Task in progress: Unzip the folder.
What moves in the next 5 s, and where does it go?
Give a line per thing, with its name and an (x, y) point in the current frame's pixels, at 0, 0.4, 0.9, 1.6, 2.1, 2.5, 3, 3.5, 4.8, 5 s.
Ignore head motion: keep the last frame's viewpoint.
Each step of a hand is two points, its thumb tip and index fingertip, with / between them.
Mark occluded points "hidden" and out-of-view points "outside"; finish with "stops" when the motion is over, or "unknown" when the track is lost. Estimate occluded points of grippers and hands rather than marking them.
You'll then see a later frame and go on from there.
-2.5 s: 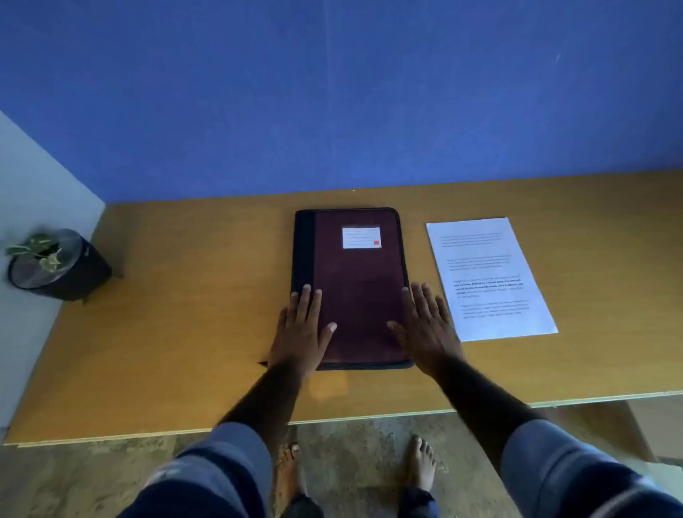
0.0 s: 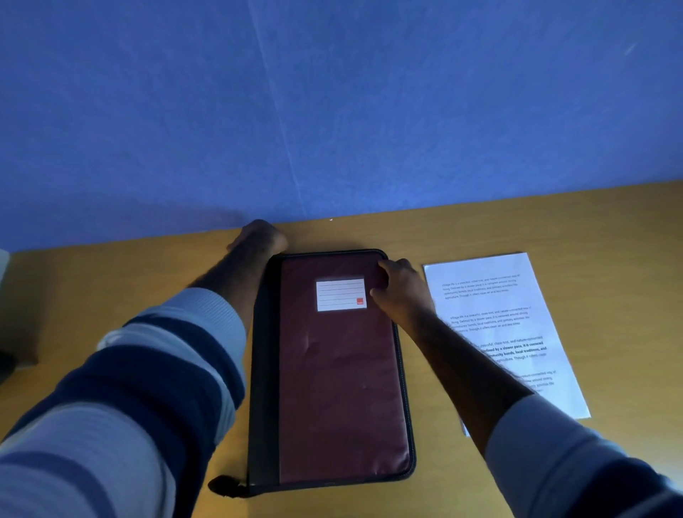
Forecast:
maroon zip folder: (329, 365) (332, 366) (335, 368) (332, 367) (329, 367) (328, 366) (329, 368) (330, 365) (334, 378) (334, 387)
left hand: (280, 251)/(274, 251) (323, 246)/(321, 246) (378, 248)/(364, 242) (384, 251)/(373, 254) (367, 245)/(368, 248) (368, 244)/(376, 247) (368, 245)/(374, 248) (376, 256)/(371, 246) (376, 482)/(337, 415) (377, 486)/(340, 419)
right hand: (378, 291)/(382, 260) (383, 296)/(390, 265) (388, 322)/(393, 305) (412, 303)/(403, 298) (405, 268)/(389, 260) (409, 284)/(402, 285) (421, 335)/(406, 334) (423, 391)/(416, 391) (431, 482)/(422, 479) (411, 501)/(403, 501)

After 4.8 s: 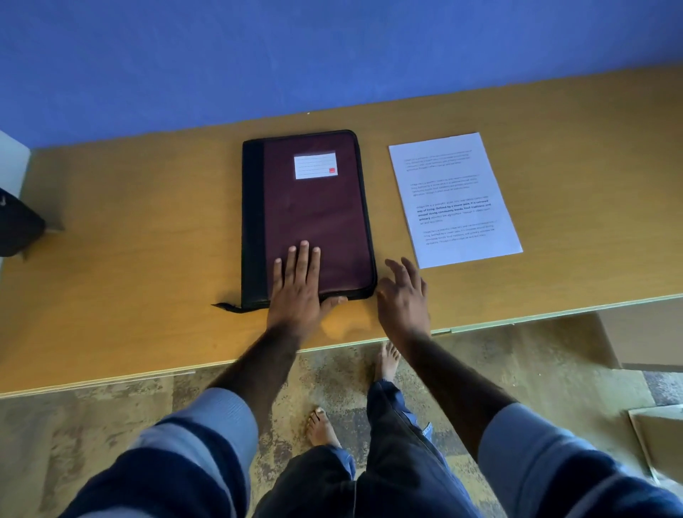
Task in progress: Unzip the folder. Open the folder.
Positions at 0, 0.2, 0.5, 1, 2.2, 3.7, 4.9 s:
left hand: (343, 295)/(312, 249) (344, 296)/(314, 250) (337, 303)/(319, 270) (347, 309)/(335, 312) (319, 306)/(315, 309) (255, 261)/(241, 249) (259, 266)/(254, 251)
right hand: (388, 297)/(382, 296) (370, 303)/(365, 309) (352, 310)/(350, 313) (367, 300)/(354, 273) (368, 294)/(361, 287) (353, 261)/(364, 259) (357, 217)/(362, 221)

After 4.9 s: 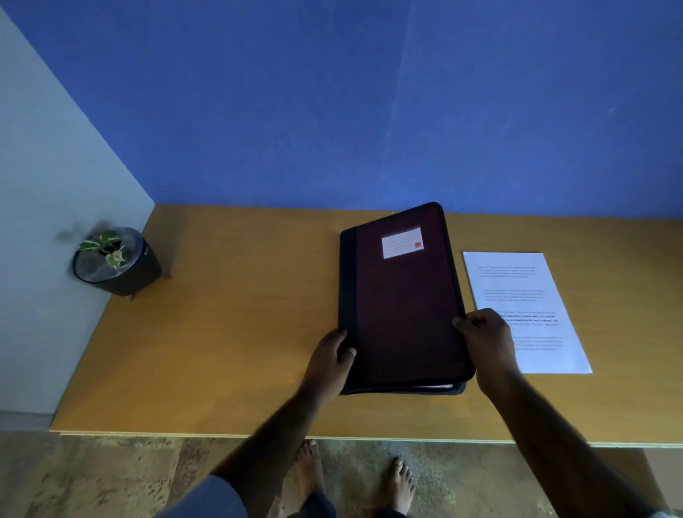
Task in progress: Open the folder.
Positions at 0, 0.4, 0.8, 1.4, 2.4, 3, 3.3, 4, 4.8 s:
maroon zip folder: (403, 302) (373, 307) (336, 303) (332, 312) (327, 315) stops
left hand: (352, 346)/(344, 329) (333, 287)/(351, 287) (262, 280)/(274, 274) (219, 316)/(208, 302) (269, 333)/(248, 308) (287, 344)/(269, 320) (328, 333)/(312, 306) (386, 285)/(363, 262) (480, 290)/(466, 258)
right hand: (456, 320)/(460, 325) (356, 284)/(353, 294) (280, 320)/(271, 313) (389, 349)/(404, 316) (395, 361)/(419, 329) (395, 372)/(422, 335) (395, 372)/(419, 335) (422, 373)/(422, 343) (528, 287)/(527, 268)

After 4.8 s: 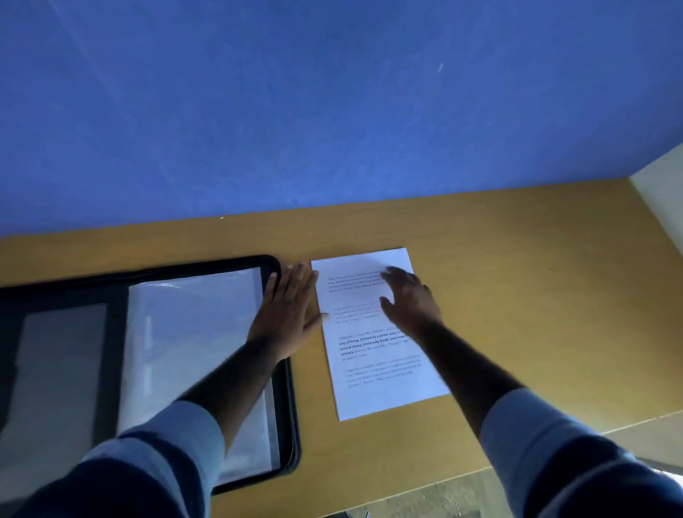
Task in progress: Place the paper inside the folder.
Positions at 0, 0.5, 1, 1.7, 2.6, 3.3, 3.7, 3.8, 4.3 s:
stack of printed white paper: (377, 331) (379, 330) (383, 328) (374, 297) (384, 298) (384, 308) (386, 308) (384, 309) (343, 289)
left hand: (325, 315)/(310, 273) (338, 327)/(322, 276) (340, 324)/(322, 273) (334, 285)/(339, 275) (344, 293)/(351, 276) (349, 303)/(353, 284) (350, 308)/(353, 288) (350, 309)/(352, 290) (303, 282)/(303, 269)
right hand: (384, 299)/(384, 274) (384, 289)/(394, 253) (397, 271)/(406, 261) (417, 298)/(407, 286) (412, 306)/(411, 291) (426, 320)/(415, 299) (426, 325)/(414, 303) (424, 325)/(412, 304) (397, 324)/(389, 320)

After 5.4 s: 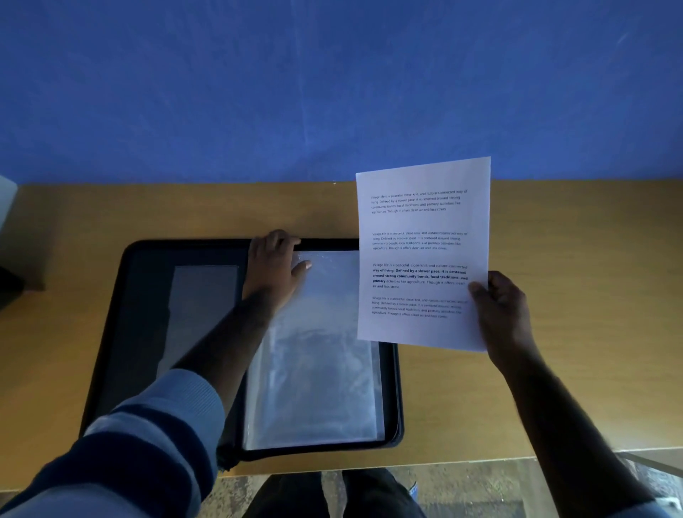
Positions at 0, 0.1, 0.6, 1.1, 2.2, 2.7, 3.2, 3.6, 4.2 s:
stack of printed white paper: (423, 254) (425, 252) (423, 252) (438, 255) (428, 243) (362, 156) (309, 147) (283, 176) (273, 186)
left hand: (306, 265)/(294, 248) (299, 269)/(291, 257) (296, 260)/(297, 257) (354, 254)/(358, 259) (291, 263)/(296, 261) (297, 269)/(298, 273) (289, 273)/(291, 277) (296, 265)/(296, 269) (297, 259)/(298, 259)
right hand: (472, 287)/(467, 290) (473, 286)/(468, 289) (469, 284)/(462, 283) (484, 289)/(478, 291) (475, 274)/(468, 274) (419, 188)/(414, 191) (380, 160)/(376, 164) (353, 183)/(343, 181) (334, 196)/(326, 197)

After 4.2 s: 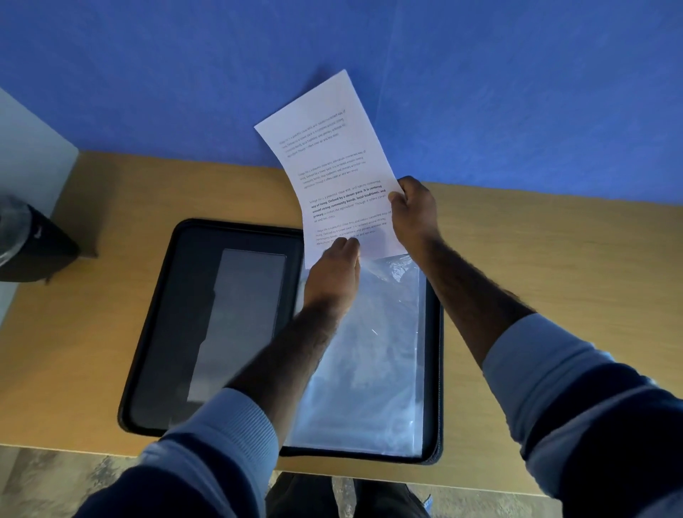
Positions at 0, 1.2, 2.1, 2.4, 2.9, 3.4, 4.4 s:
stack of printed white paper: (335, 177) (346, 184) (360, 210) (361, 219) (361, 274) (360, 279) (353, 331)
left hand: (351, 257)/(352, 257) (408, 248)/(423, 244) (376, 247)/(381, 254) (375, 247)/(382, 253) (377, 241)/(383, 246) (383, 241)/(385, 243) (393, 253)/(390, 239)
right hand: (398, 196)/(390, 195) (407, 210)/(407, 211) (401, 241)/(403, 233) (409, 190)/(409, 197) (412, 243)/(412, 245) (410, 249)/(407, 248) (420, 250)/(414, 249)

